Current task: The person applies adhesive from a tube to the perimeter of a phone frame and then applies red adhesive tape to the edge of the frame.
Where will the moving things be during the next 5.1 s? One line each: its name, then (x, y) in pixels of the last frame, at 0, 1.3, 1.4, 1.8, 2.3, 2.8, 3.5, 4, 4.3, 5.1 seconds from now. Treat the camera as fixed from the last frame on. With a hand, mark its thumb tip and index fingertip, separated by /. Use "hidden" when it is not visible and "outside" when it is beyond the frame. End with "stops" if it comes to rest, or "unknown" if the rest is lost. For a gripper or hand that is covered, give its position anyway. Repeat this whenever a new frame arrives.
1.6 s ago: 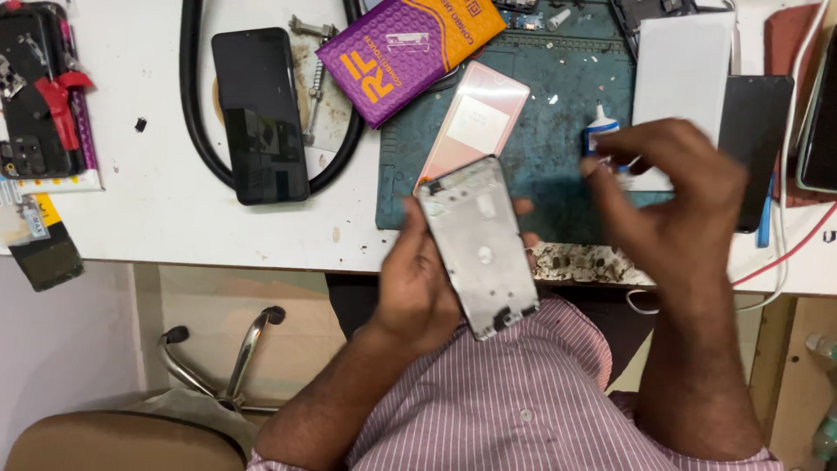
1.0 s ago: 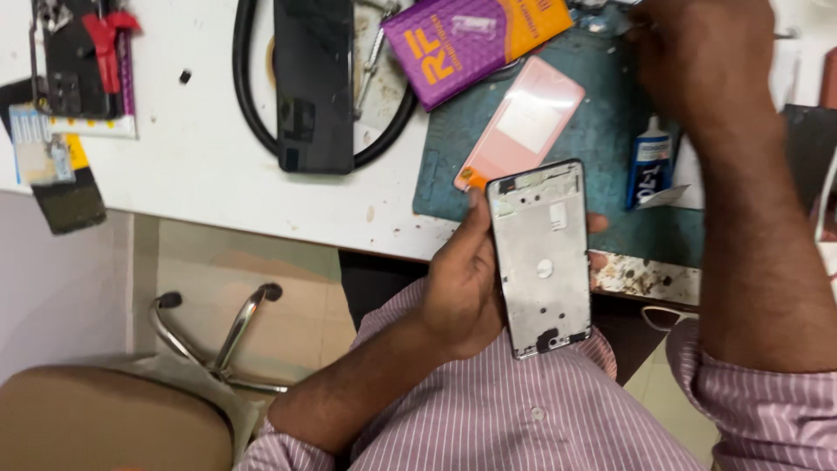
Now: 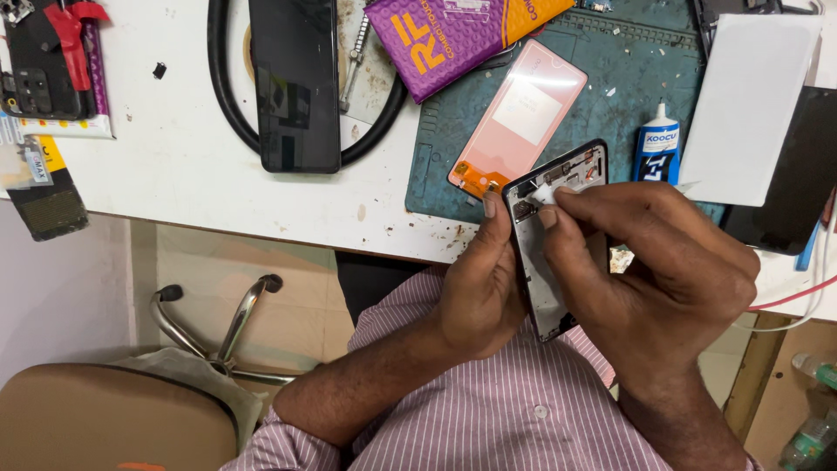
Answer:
silver phone frame with black rim: (543, 239) (542, 239) (546, 238) (558, 240) (551, 240) (559, 244) (562, 236) (553, 236) (551, 227) (536, 239)
small white cap: (543, 195) (542, 201) (552, 206) (675, 93) (671, 104) stops
left hand: (489, 202)/(562, 183) (486, 201)/(559, 182) (484, 200)/(564, 185) (487, 185)/(582, 185) (493, 190)/(564, 173) (498, 187)/(559, 166) (498, 179)/(573, 151) (495, 173)/(557, 129) (492, 174)/(554, 131) (460, 168)/(539, 141)
right hand: (553, 208)/(571, 191) (552, 209)/(566, 195) (560, 214)/(577, 201) (699, 149)/(718, 121) (570, 226)/(534, 189) (597, 235)/(555, 184) (605, 246)/(588, 222) (588, 259)/(564, 213) (616, 261)/(606, 195) (709, 113)/(729, 82)

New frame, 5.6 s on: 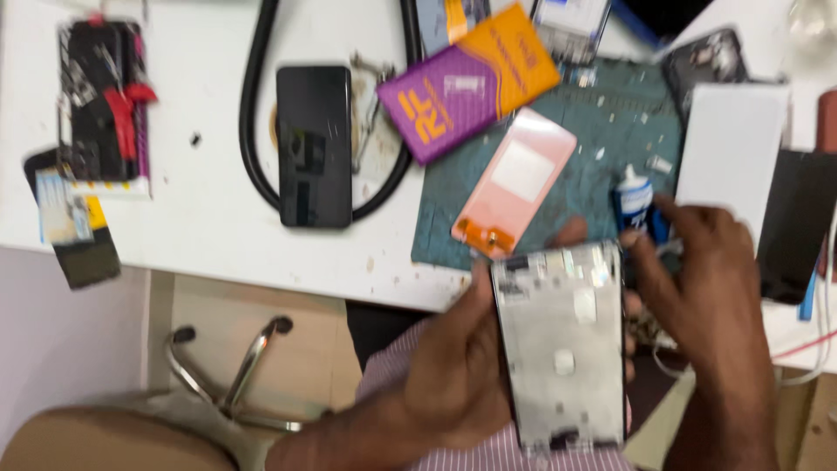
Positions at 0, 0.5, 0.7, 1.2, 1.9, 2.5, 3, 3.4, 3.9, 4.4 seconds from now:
silver phone frame with black rim: (562, 347) (599, 376) (587, 343) (562, 277) (584, 247) (577, 249) (579, 239) (593, 250) (598, 259) (591, 261)
blue and white adhesive tube: (637, 204) (637, 204) (603, 195) (767, 237) (675, 246) (608, 239) (623, 269) (636, 311) (640, 325) (694, 320)
left hand: (479, 261)/(583, 235) (487, 283)/(591, 261) (502, 257)/(612, 234) (490, 204)/(564, 179) (510, 186)/(584, 152) (504, 188)/(582, 150) (513, 197)/(582, 154) (535, 229)/(602, 178) (548, 255)/(614, 198) (525, 225)/(602, 182)
right hand: (631, 238)/(660, 199) (628, 265)/(674, 188) (619, 268)/(622, 216) (771, 269)/(780, 252) (679, 260)/(684, 241) (613, 249)/(624, 233) (625, 269)/(632, 252) (652, 306)/(658, 289) (652, 317)/(666, 303) (708, 316)/(708, 304)

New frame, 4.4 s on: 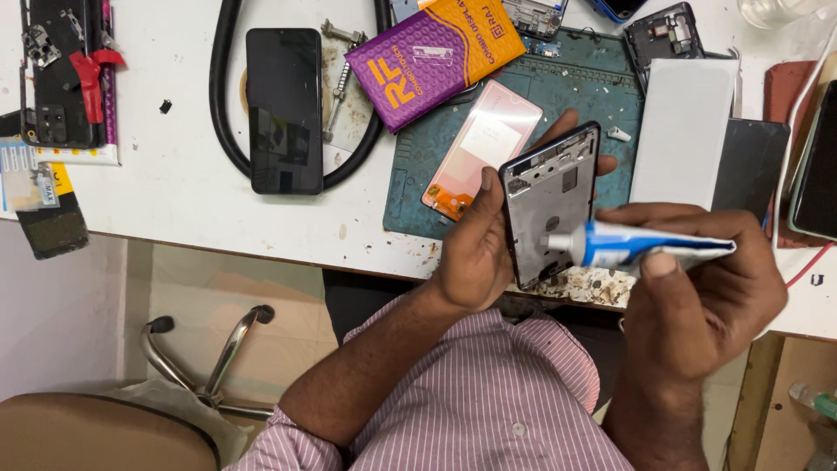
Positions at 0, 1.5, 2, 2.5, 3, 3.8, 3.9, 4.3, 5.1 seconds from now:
blue and white adhesive tube: (638, 246) (564, 197) (564, 197) (558, 199) (555, 201) (551, 204) (551, 204) (561, 199) (568, 196)
left hand: (486, 167)/(563, 129) (474, 155)/(546, 118) (474, 154)/(548, 116) (476, 155)/(548, 118) (477, 154)/(549, 116) (476, 154)/(550, 116) (477, 154)/(551, 116) (482, 147)/(558, 123) (490, 144)/(570, 122)
right hand: (652, 244)/(655, 237) (568, 212)/(591, 190) (568, 211)/(591, 189) (562, 214)/(583, 194) (559, 214)/(578, 199) (552, 213)/(574, 198) (554, 215)/(574, 196) (566, 212)/(588, 190) (573, 203)/(592, 182)

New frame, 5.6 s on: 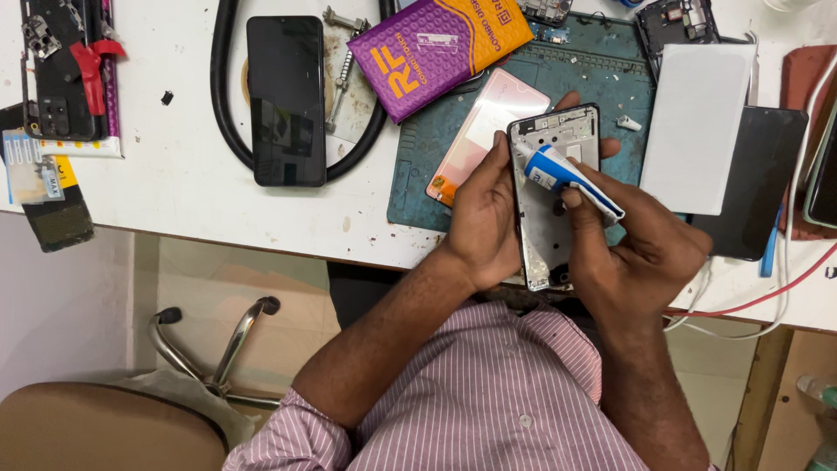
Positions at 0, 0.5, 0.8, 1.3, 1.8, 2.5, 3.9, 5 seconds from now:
silver phone frame with black rim: (555, 198) (551, 194) (549, 192) (546, 180) (543, 172) (532, 165) (518, 149) (506, 132)
blue and white adhesive tube: (565, 178) (561, 181) (559, 182) (557, 187) (555, 190) (547, 198) (538, 207) (536, 213)
left hand: (493, 128)/(565, 111) (489, 126)/(560, 105) (487, 124)/(558, 102) (482, 121)/(554, 98) (479, 116)/(546, 92) (466, 109)/(535, 82) (446, 92)/(529, 68) (429, 82)/(512, 63)
right hand: (572, 186)/(589, 169) (564, 191)/(582, 167) (563, 190)/(580, 172) (561, 195)/(579, 173) (559, 198)/(574, 177) (553, 204)/(565, 182) (550, 213)/(553, 192) (550, 220)/(551, 196)

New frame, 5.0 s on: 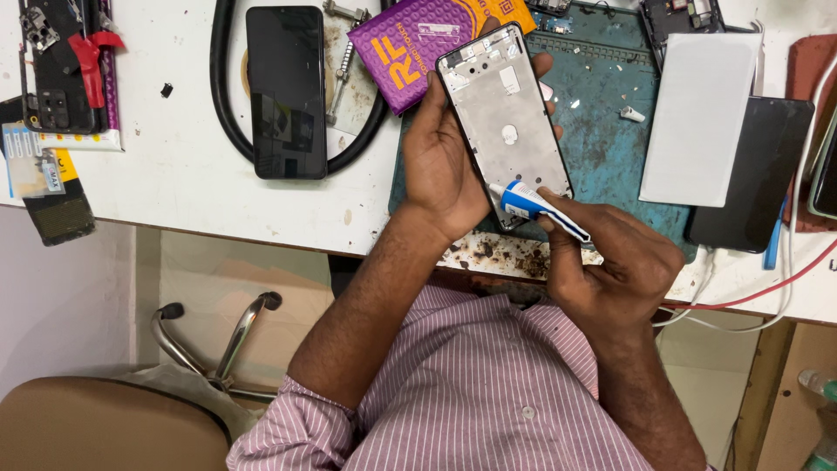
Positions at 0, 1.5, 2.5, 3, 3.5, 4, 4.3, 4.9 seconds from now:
silver phone frame with black rim: (506, 126) (496, 94) outside outside outside outside stops
blue and white adhesive tube: (536, 208) (535, 223) (653, 5) (623, 42) (611, 46) stops
left hand: (427, 74)/(512, 54) (415, 41)/(499, 18) outside outside outside outside outside outside
right hand: (551, 215)/(552, 190) (559, 226)/(548, 204) (670, 12)/(652, 3) (631, 35)/(641, 21) (618, 40)/(629, 24) (612, 37)/(626, 19) (610, 36)/(622, 21) (615, 41)/(623, 34)

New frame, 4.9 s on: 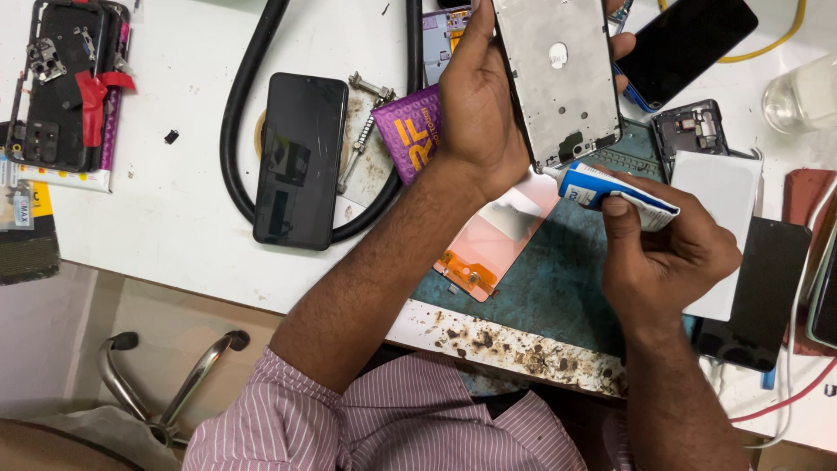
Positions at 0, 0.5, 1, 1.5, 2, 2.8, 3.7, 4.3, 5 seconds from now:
silver phone frame with black rim: (557, 65) (562, 72) (570, 76) stops
left hand: (479, 6)/outside (491, 7)/(591, 0) (506, 3)/(605, 2) (506, 6)/outside (506, 6)/(605, 13) (505, 8)/(601, 26) (501, 4)/(598, 25) stops

